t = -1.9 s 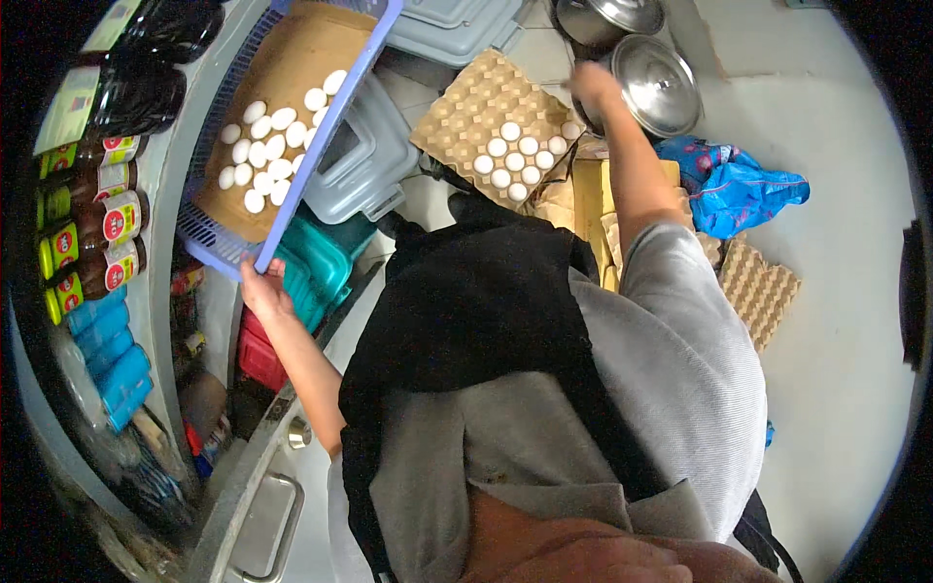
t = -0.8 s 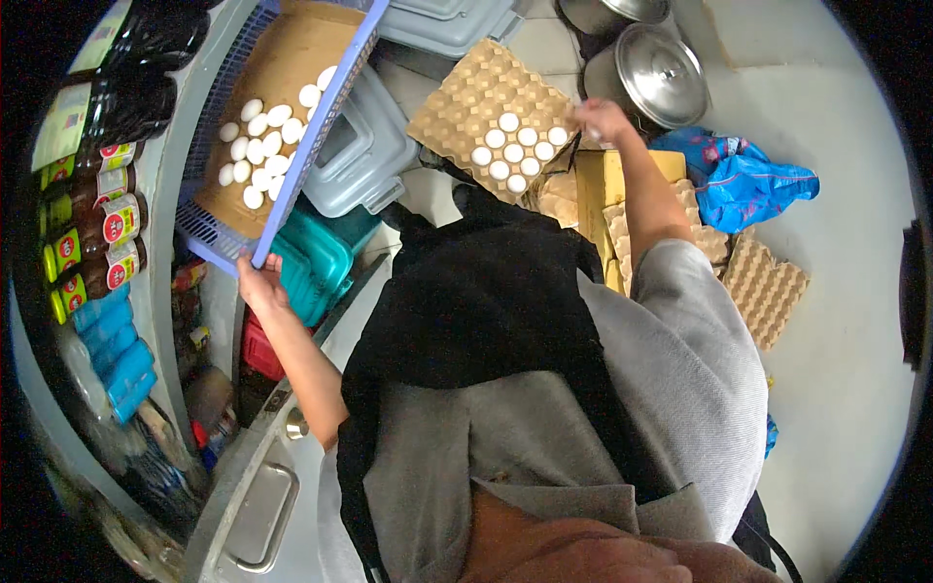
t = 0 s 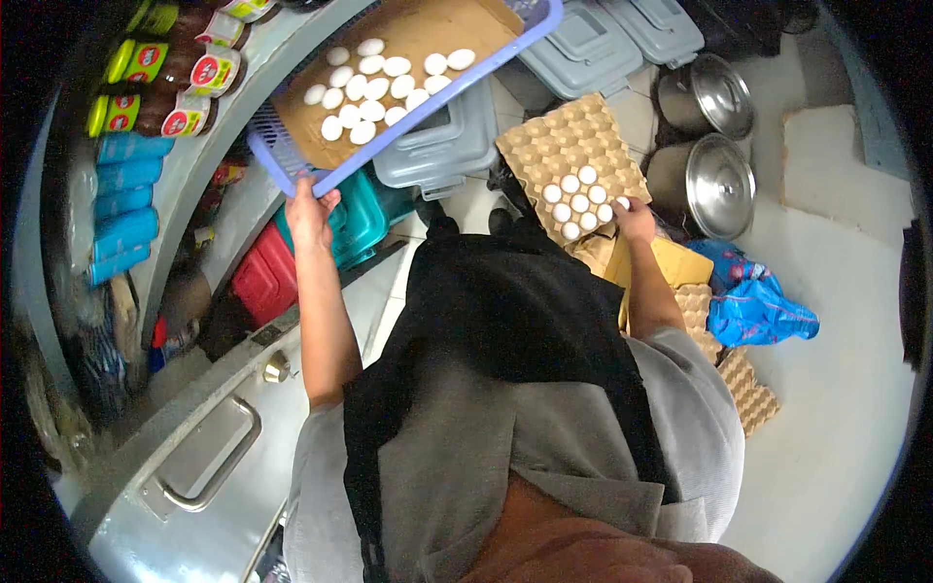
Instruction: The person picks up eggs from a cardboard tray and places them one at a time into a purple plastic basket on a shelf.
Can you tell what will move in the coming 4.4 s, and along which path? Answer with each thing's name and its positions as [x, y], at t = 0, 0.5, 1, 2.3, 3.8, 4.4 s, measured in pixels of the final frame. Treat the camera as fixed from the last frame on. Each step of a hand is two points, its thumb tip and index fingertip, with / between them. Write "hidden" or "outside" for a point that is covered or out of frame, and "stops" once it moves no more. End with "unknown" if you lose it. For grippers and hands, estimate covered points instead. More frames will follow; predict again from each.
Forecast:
white egg: [620, 165] [578, 115] [329, 154] [339, 136] stops
white egg: [622, 204] [561, 79] hidden [320, 110] stops
white egg: [588, 175] [588, 175] hidden [595, 174] [425, 52] [423, 67]
white egg: [570, 184] [570, 184] [570, 184] [570, 184] [405, 42] [424, 39]
right hand: [614, 203]/[625, 201] [570, 92]/[560, 73] [341, 159]/[335, 150] [602, 176]/[596, 168] [401, 45]/[423, 32] [602, 186]/[609, 179]

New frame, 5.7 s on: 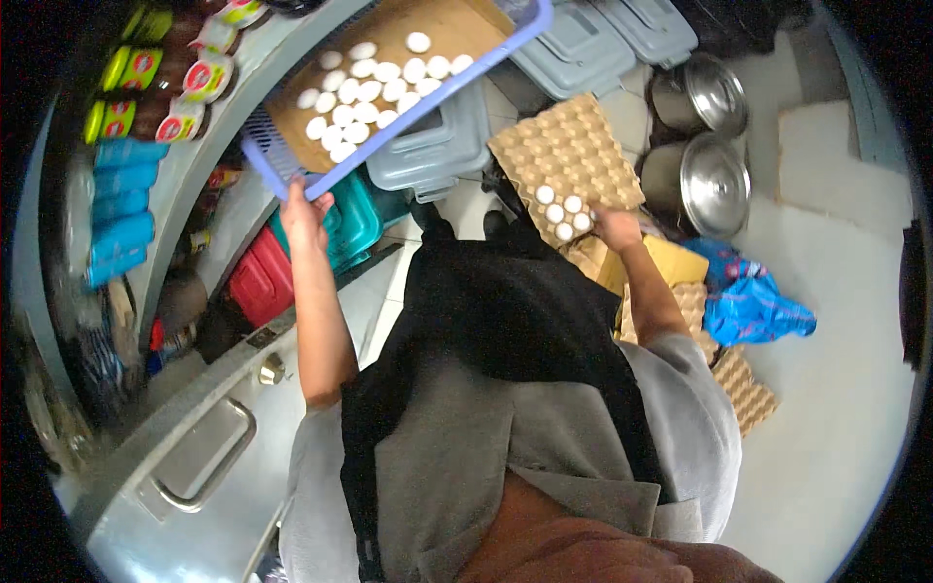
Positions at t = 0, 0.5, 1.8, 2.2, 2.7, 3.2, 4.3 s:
purple plastic basket: [391, 80] [385, 74] [391, 86] [381, 80] [375, 84] [373, 85] [388, 77]
white egg: [595, 216] [602, 210] [435, 47] stops
white egg: [545, 194] [545, 194] [545, 194] [542, 194] [570, 185] hidden hidden
white egg: [573, 204] [573, 204] [573, 204] [573, 204] [573, 204] [569, 203] [457, 22]
right hand: [599, 223]/[595, 208] [600, 215]/[610, 202] [530, 56]/[533, 44] [541, 201]/[548, 190] [584, 181]/[577, 175] [576, 207]/[573, 198] [441, 31]/[458, 15]

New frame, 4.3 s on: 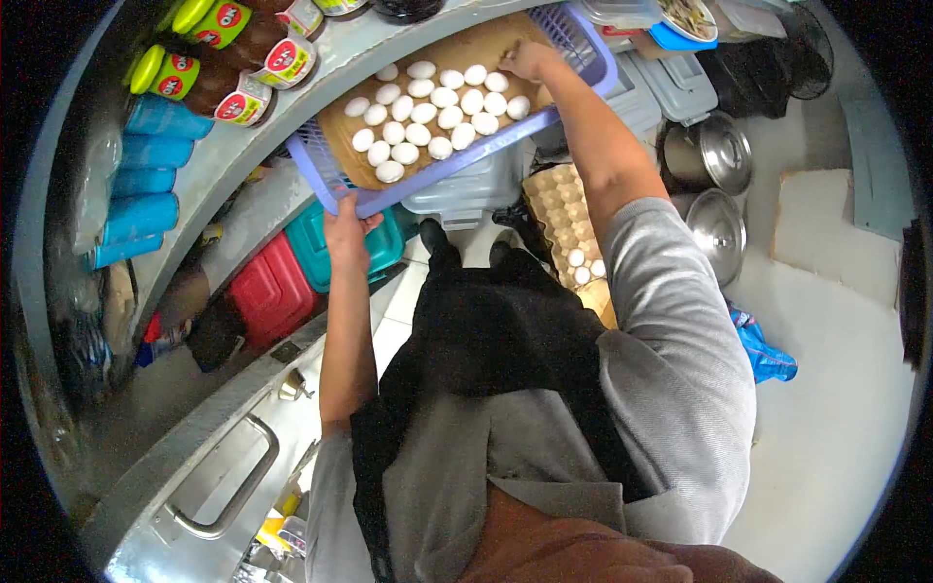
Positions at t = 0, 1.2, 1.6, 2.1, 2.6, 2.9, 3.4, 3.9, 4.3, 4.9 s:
purple plastic basket: [445, 102] [410, 99] [416, 94] [438, 95] [438, 95] [440, 95] [429, 98] [424, 97] [437, 100] [439, 95]
white egg: [510, 57] [489, 53] stops
white egg: [576, 258] [601, 246] [605, 246] [609, 247] [506, 46] [506, 49] stops
white egg: [598, 268] hidden [590, 265] [618, 273] [593, 208] [572, 164] [529, 89] stops
white egg: [582, 275] [582, 275] [582, 275] [582, 275] [582, 275] [582, 275] [582, 275] [575, 272] [589, 256] [563, 151]
left hand: [350, 191]/[348, 187] [328, 187]/[333, 193] [330, 187]/[334, 191] [336, 186]/[342, 189] [343, 192]/[342, 188] [344, 192]/[343, 188] [338, 184]/[343, 189] [331, 185]/[337, 188] [334, 186]/[340, 189] [347, 190]/[354, 193]
right hand: [496, 64]/[512, 51] [611, 252]/[602, 247] [595, 272]/[596, 262] [615, 253]/[611, 245] [516, 54]/[529, 43] [516, 65]/[520, 55] [595, 225]/[605, 207] [572, 278]/[574, 269] [584, 259]/[593, 250] [534, 64]/[540, 53]

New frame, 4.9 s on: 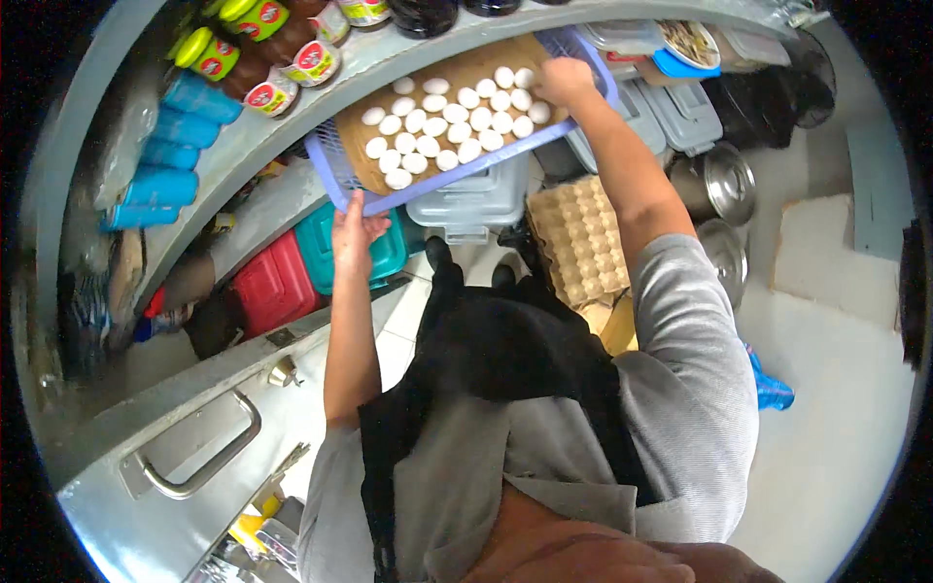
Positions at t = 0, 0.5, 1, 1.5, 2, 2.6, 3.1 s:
white egg: [568, 172] [541, 83] stops
left hand: [360, 191]/[366, 195] [346, 225]/[343, 229] unknown
right hand: [545, 88]/[552, 78] [583, 88]/[590, 81] [637, 200]/[638, 201] [592, 287]/[596, 285] [587, 334]/[596, 325] [559, 285]/[582, 260] [560, 271]/[577, 251]

